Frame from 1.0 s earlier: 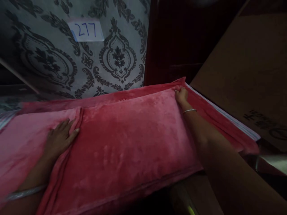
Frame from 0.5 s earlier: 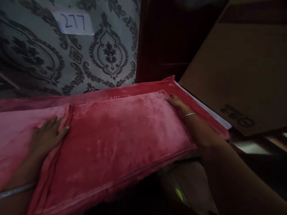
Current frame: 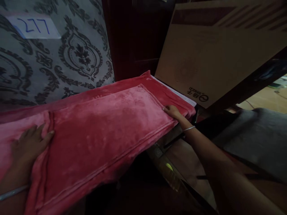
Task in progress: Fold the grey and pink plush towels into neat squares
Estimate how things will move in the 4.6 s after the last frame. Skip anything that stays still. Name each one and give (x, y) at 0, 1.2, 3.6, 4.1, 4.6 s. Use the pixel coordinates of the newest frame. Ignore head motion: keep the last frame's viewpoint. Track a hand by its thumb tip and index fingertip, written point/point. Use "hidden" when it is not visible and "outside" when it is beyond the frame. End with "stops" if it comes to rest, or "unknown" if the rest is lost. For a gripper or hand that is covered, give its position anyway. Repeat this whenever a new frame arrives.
pink plush towel: (61, 152) (57, 158) (67, 146) stops
left hand: (50, 129)/(42, 125) (117, 156)/(118, 158) (72, 117)/(66, 111) stops
right hand: (162, 109)/(163, 109) (167, 111)/(168, 112) (140, 88)/(142, 91) (139, 88)/(141, 89) (141, 90)/(144, 93)

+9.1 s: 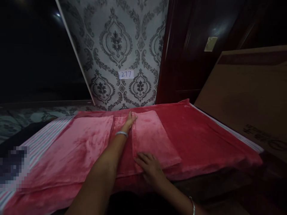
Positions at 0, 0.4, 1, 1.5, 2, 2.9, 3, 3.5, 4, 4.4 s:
right hand: (145, 172)/(133, 159) (131, 170)/(119, 160) (118, 178)/(113, 166) (160, 157)/(155, 150) (159, 167)/(153, 158) (166, 150)/(164, 146) (166, 152)/(164, 144) (158, 163)/(151, 156) (150, 165)/(142, 157) (155, 155)/(151, 154)

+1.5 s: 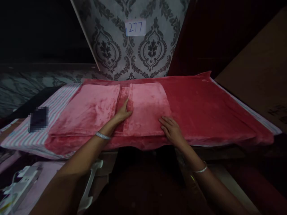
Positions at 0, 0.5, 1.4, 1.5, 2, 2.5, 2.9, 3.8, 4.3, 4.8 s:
left hand: (133, 111)/(128, 98) (128, 129)/(128, 121) (141, 114)/(140, 104) (133, 119)/(132, 112) (130, 124)/(133, 119) (130, 123)/(136, 115) (130, 116)/(130, 117) (126, 131)/(129, 130) (128, 113)/(129, 110) (134, 126)/(135, 119)
right hand: (163, 125)/(159, 119) (160, 132)/(156, 125) (170, 119)/(168, 116) (170, 120)/(168, 114) (160, 129)/(154, 123) (152, 130)/(145, 123) (158, 123)/(154, 121) (162, 109)/(163, 103) (147, 125)/(139, 116) (162, 129)/(159, 127)

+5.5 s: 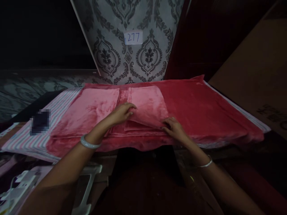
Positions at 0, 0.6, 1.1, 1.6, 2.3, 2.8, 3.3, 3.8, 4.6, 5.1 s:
left hand: (132, 113)/(136, 109) (127, 128)/(130, 129) (125, 128)/(129, 128) (128, 128)/(131, 125) (122, 130)/(127, 126) (130, 95)/(130, 92) (127, 99)/(127, 94) (125, 100)/(126, 95) (138, 94)/(134, 91) (137, 96)/(131, 92)
right hand: (162, 127)/(160, 124) (167, 129)/(162, 129) (165, 130)/(161, 129) (147, 129)/(141, 124) (144, 129)/(136, 124) (144, 128)/(135, 123) (140, 129)/(131, 122) (133, 130)/(125, 125) (146, 95)/(146, 91) (144, 95)/(147, 92)

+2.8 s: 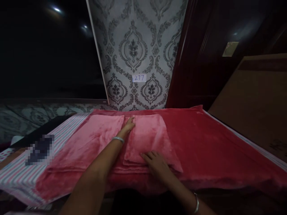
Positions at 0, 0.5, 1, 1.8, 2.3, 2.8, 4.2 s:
left hand: (136, 122)/(136, 119) (132, 126)/(132, 121) (130, 128)/(131, 122) (143, 122)/(140, 119) (142, 123)/(137, 119) (145, 136)/(143, 126) (144, 172)/(142, 155)
right hand: (149, 162)/(140, 155) (146, 163)/(136, 154) (138, 165)/(129, 157) (151, 123)/(151, 119) (149, 122)/(151, 119) (157, 133)/(157, 126) (150, 156)/(147, 146)

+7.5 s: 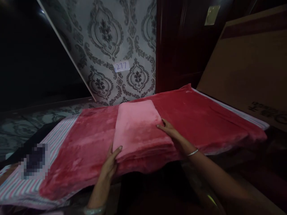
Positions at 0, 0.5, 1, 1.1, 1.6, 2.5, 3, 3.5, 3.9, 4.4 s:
pink plush towel: (140, 131) (122, 138) (122, 140) (121, 139) (135, 134) (137, 131) (137, 133) (135, 134) (135, 135) (138, 133)
left hand: (124, 147)/(119, 139) (90, 143)/(87, 142) (104, 152)/(94, 149) (103, 146)/(94, 142) (107, 133)/(105, 131) (107, 146)/(102, 138) (106, 140)/(101, 136) (109, 119)/(109, 120) (107, 123)/(107, 121) (131, 121)/(125, 116)
right hand: (156, 126)/(157, 119) (146, 137)/(148, 129) (145, 109)/(148, 106) (142, 106)/(143, 104) (169, 132)/(168, 129) (164, 121)/(164, 113) (161, 119)/(162, 115) (150, 107)/(152, 104) (153, 109)/(152, 107) (141, 116)/(141, 111)

